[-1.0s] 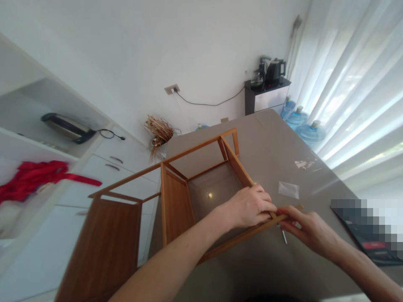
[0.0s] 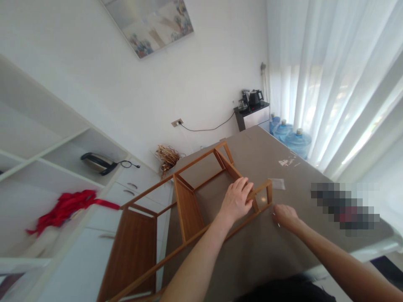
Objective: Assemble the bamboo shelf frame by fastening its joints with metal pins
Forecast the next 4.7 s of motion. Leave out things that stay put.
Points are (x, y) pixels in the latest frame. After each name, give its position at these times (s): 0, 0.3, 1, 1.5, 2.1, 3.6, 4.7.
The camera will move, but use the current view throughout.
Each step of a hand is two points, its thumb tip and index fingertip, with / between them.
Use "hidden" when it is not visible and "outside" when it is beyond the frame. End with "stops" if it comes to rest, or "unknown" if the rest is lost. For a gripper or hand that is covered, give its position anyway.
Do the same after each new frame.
small silver hex key: (278, 222) (274, 216) (263, 200) (258, 199) (257, 199) (243, 193) (243, 193)
left hand: (251, 201)/(254, 185) (251, 201)/(254, 186) (251, 201)/(254, 186) (252, 200)/(255, 186) (252, 200)/(255, 186) (241, 196)/(241, 201) (242, 197)/(241, 202)
right hand: (274, 214)/(276, 215) (268, 215)/(269, 212) (266, 202)/(265, 204) (260, 199)/(261, 204) (260, 198)/(260, 200) (258, 193)/(258, 200) (257, 197)/(257, 203)

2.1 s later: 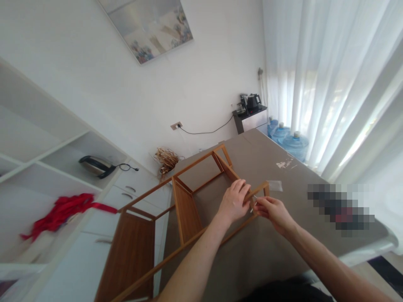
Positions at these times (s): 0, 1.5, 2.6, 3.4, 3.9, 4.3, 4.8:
small silver hex key: (254, 201) (240, 195) stops
left hand: (249, 202)/(251, 188) (238, 198)/(238, 203) stops

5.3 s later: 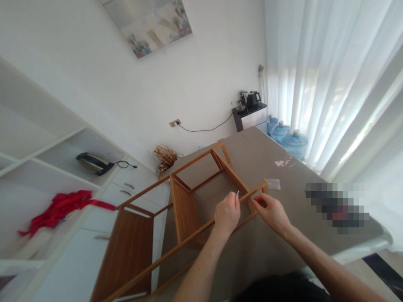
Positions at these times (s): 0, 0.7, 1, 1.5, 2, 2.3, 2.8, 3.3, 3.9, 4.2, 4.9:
right hand: (253, 202)/(255, 205) (254, 198)/(254, 205) (254, 198)/(253, 203) (254, 193)/(252, 202) (252, 195)/(253, 205) stops

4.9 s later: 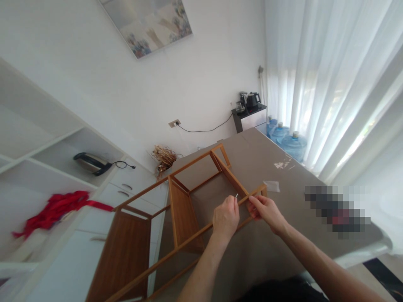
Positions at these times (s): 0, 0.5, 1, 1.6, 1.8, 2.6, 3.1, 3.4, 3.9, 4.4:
small silver hex key: (237, 196) (237, 196) (236, 196) (249, 199) (256, 205) (251, 209) stops
left hand: (235, 201)/(234, 206) (234, 201)/(234, 206) (233, 202)/(235, 207) (244, 207)/(248, 210) (252, 211)/(257, 217) (240, 194)/(240, 204) stops
right hand: (250, 198)/(250, 205) (249, 198)/(249, 206) (249, 198)/(250, 207) (255, 202)/(253, 208) (258, 202)/(255, 209) (252, 201)/(253, 208) stops

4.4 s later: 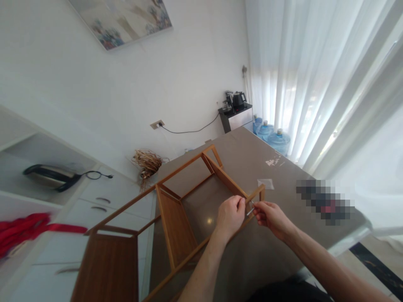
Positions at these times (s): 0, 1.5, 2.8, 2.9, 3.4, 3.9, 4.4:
left hand: (242, 200)/(244, 209) (250, 209)/(247, 213) (249, 210)/(253, 199) (249, 210)/(252, 199) (245, 209)/(250, 199) (244, 209)/(250, 200) (243, 204)/(246, 200)

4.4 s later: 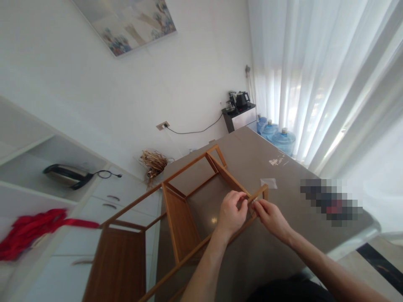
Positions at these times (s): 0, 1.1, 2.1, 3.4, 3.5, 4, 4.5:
small silver hex key: (252, 206) (254, 213) (251, 209) (265, 220) (267, 220) (268, 220) (258, 212)
left hand: (244, 202)/(248, 197) (247, 204)/(249, 204) (248, 204)/(251, 205) (265, 229)/(267, 237) (267, 230)/(267, 240) (261, 228)/(265, 241) (253, 210)/(249, 214)
right hand: (255, 205)/(256, 214) (253, 202)/(255, 208) (254, 203)/(255, 207) (266, 218)/(264, 214) (267, 220)/(264, 218) (269, 214)/(266, 223) (260, 210)/(263, 220)

